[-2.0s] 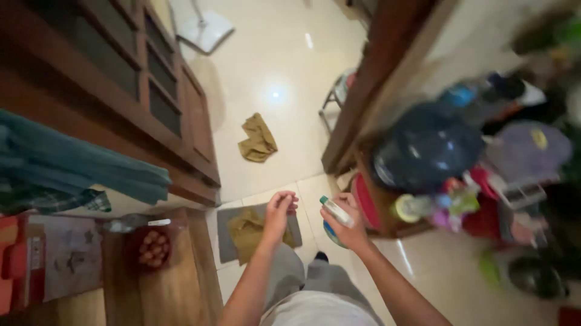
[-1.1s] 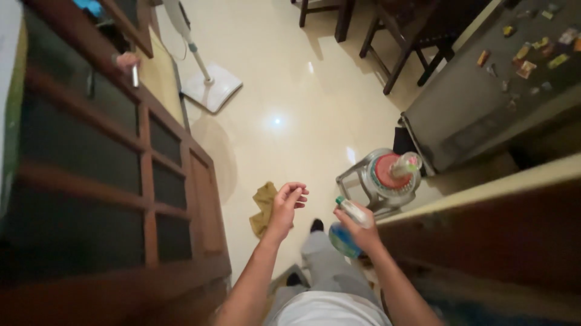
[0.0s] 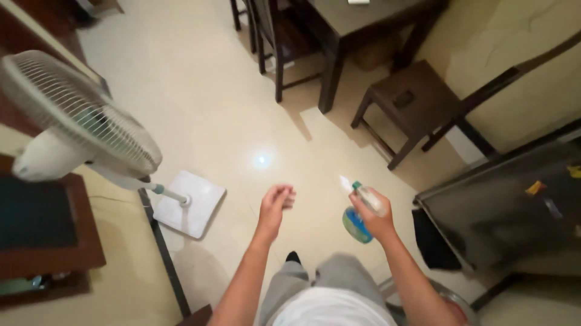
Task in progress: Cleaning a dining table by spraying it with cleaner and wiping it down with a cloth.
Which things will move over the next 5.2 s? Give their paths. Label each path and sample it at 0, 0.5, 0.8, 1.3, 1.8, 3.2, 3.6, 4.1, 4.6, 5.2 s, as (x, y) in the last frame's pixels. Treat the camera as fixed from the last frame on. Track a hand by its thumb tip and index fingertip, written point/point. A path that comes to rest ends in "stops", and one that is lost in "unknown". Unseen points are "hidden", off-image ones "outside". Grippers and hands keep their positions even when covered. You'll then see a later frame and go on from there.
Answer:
spray bottle of blue cleaner: (360, 216) (321, 155) (297, 103) (286, 31) (297, 4) outside outside outside outside outside
white wiping cloth: (359, 2) (359, 2) (359, 2) (359, 2) (359, 2) outside outside outside outside outside
left hand: (286, 191)/(290, 189) (275, 123)/(280, 123) (260, 100)/(265, 100) (254, 44)/(257, 47) (284, 17)/(279, 22) outside outside outside outside outside
right hand: (353, 198)/(352, 198) (313, 140)/(314, 142) (286, 91)/(287, 93) (281, 19)/(282, 20) outside outside outside outside outside outside

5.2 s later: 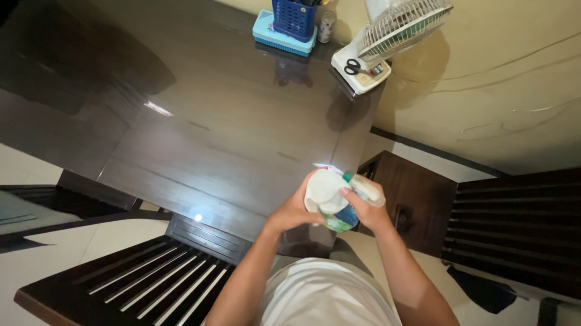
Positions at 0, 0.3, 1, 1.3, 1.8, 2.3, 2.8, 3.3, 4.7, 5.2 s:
spray bottle of blue cleaner: (350, 206) (356, 201) (347, 223) (340, 231) (322, 241) (305, 242) (305, 240) (318, 246) (388, 237) (470, 204)
white wiping cloth: (325, 191) (325, 184) (306, 185) (306, 183) (295, 176) (301, 191) (302, 192) (294, 182) (314, 176) (355, 167)
left hand: (325, 219)/(325, 171) (299, 195)/(306, 164) (281, 193)/(306, 176) (303, 199)/(308, 183) (295, 186)/(301, 179) (299, 197)/(307, 186) (300, 198)/(307, 186) (288, 186)/(293, 174) (309, 179)/(310, 163) (350, 170)/(348, 156)
right hand: (343, 192)/(341, 187) (354, 185)/(356, 184) (339, 206)/(342, 201) (333, 212)/(336, 207) (325, 211)/(326, 212) (306, 206)/(311, 208) (307, 206)/(313, 207) (316, 217)/(324, 222) (365, 223)/(367, 224) (428, 211)/(432, 199)

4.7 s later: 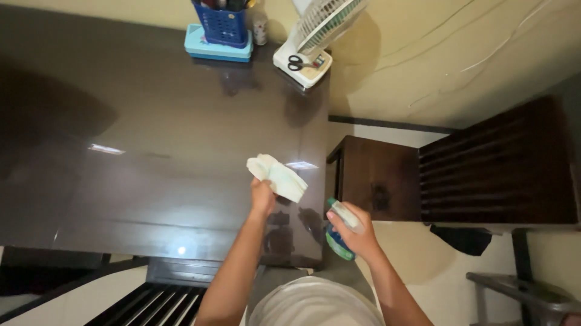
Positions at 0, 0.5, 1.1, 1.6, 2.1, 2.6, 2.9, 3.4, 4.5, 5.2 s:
spray bottle of blue cleaner: (341, 231) (404, 184) (406, 146) (383, 148) (372, 151) (381, 158) stops
white wiping cloth: (277, 177) (314, 159) (335, 167) (326, 160) (312, 141) (303, 138) (302, 135) (292, 127) (329, 96) (307, 93)
small white table fan: (314, 36) (314, 36) (314, 36) (314, 36) (314, 36) (314, 36) (331, 38) (341, 25) (327, 0) (327, 0)
left hand: (272, 181)/(270, 164) (310, 164)/(306, 150) (330, 171)/(328, 160) (321, 164)/(318, 155) (307, 143)/(304, 134) (298, 139)/(296, 134) (296, 137)/(295, 132) (286, 130)/(284, 124) (333, 111)/(340, 91) (213, 213)/(197, 213)
right hand: (329, 215)/(331, 216) (386, 189)/(387, 176) (386, 150)/(391, 142) (376, 161)/(381, 156) (372, 162)/(376, 157) (325, 106)/(343, 86) (303, 89)/(313, 70) (317, 87)/(318, 75) (364, 124)/(369, 113) (305, 103)/(297, 92)

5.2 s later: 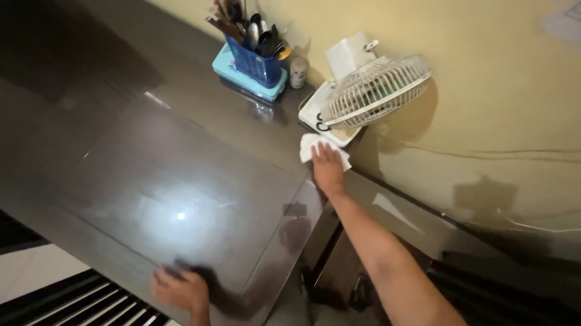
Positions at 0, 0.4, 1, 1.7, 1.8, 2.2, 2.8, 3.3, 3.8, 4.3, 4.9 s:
white wiping cloth: (323, 150) (289, 168) (330, 138) (315, 156) (325, 142) (263, 240) (341, 139) (268, 274) (315, 169) (275, 259) (264, 212)
left hand: (179, 269)/(160, 266) (179, 305)/(185, 308) (181, 303)/(192, 308) (184, 305)/(195, 309) (184, 305)/(195, 310) (188, 304)/(198, 309) (237, 323)/(242, 316) outside/(243, 319) outside/(248, 323) stops
right hand: (318, 161)/(312, 146) (291, 178)/(284, 166) (319, 151)/(323, 133) (308, 176)/(311, 155) (311, 160)/(317, 139) (259, 268)/(255, 241) (325, 159)/(334, 135) (274, 298)/(262, 274) (303, 188)/(309, 166) (289, 284)/(285, 270) (263, 242)/(260, 221)

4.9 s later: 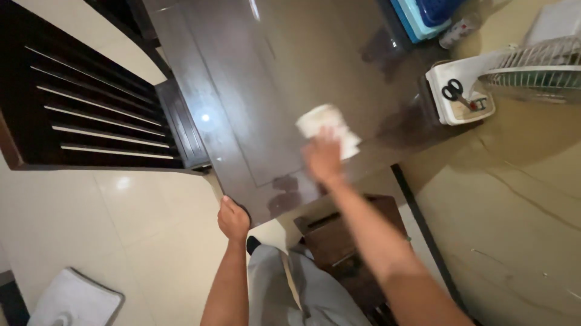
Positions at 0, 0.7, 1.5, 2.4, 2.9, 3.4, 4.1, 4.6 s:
white wiping cloth: (328, 129) (436, 117) (315, 178) (295, 191) (409, 113) (277, 196) (263, 191) (359, 174)
left hand: (227, 196)/(234, 201) (229, 196)/(236, 200) (228, 196)/(235, 200) (229, 196)/(235, 199) (228, 197)/(233, 199) (220, 194)/(226, 197) (194, 224)/(203, 222) (190, 210)/(200, 208)
right hand: (305, 152)/(315, 135) (411, 134)/(432, 117) (308, 204)/(309, 182) (292, 222)/(288, 202) (375, 115)/(391, 107) (269, 229)/(268, 206) (240, 226)/(251, 197) (328, 182)/(346, 167)

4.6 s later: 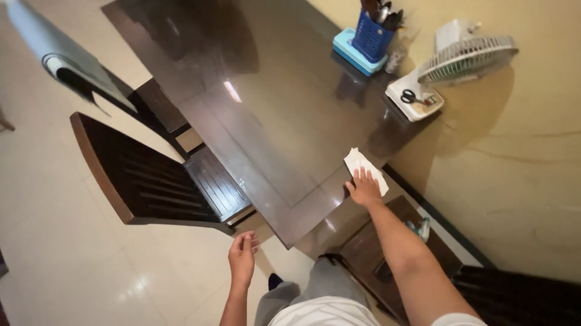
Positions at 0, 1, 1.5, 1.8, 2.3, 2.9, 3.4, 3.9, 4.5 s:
white wiping cloth: (365, 170) (396, 123) (301, 201) (396, 129) (299, 159) (405, 119) (328, 136) (318, 168) (299, 202)
left hand: (247, 235)/(253, 233) (273, 228)/(278, 226) (273, 218)/(277, 216) (279, 217)/(283, 215) (270, 228)/(274, 225) (272, 221)/(276, 219) (260, 222)/(265, 219) (251, 224)/(256, 222) (244, 221)/(250, 221)
right hand: (344, 185)/(353, 169) (370, 132)/(382, 121) (302, 233)/(294, 213) (377, 144)/(381, 131) (288, 191)/(287, 170) (387, 131)/(393, 119) (321, 150)/(321, 146) (321, 185)/(319, 178) (293, 228)/(293, 209)

